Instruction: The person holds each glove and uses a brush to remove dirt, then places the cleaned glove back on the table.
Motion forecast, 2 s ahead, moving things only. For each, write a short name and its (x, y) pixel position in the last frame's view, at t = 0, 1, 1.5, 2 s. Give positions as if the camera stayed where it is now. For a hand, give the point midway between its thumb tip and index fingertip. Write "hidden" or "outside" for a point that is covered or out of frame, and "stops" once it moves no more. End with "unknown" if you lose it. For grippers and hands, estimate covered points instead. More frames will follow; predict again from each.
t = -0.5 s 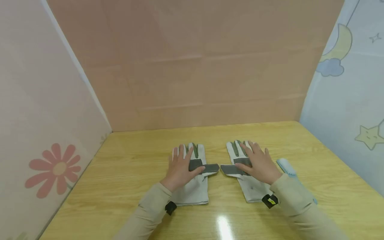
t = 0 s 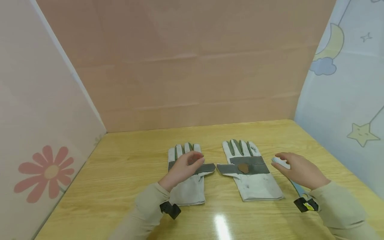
light blue cleaning brush: (294, 181) (290, 177) (291, 175) (289, 171)
left hand: (207, 160) (236, 174) (239, 166) (235, 157)
right hand: (277, 162) (300, 185) (300, 184) (300, 178)

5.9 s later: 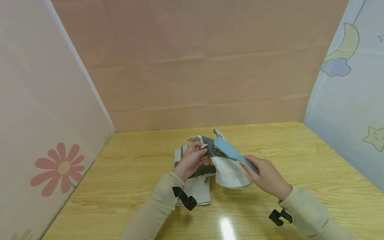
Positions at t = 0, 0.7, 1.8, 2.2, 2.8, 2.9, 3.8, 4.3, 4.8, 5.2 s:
light blue cleaning brush: (236, 155) (235, 155) (234, 153) (233, 154) (231, 153) (230, 153) (231, 153) (234, 151) (231, 149) (228, 151)
right hand: (243, 165) (242, 165) (241, 164) (240, 165) (239, 164) (238, 164) (240, 164) (241, 161) (238, 158) (235, 159)

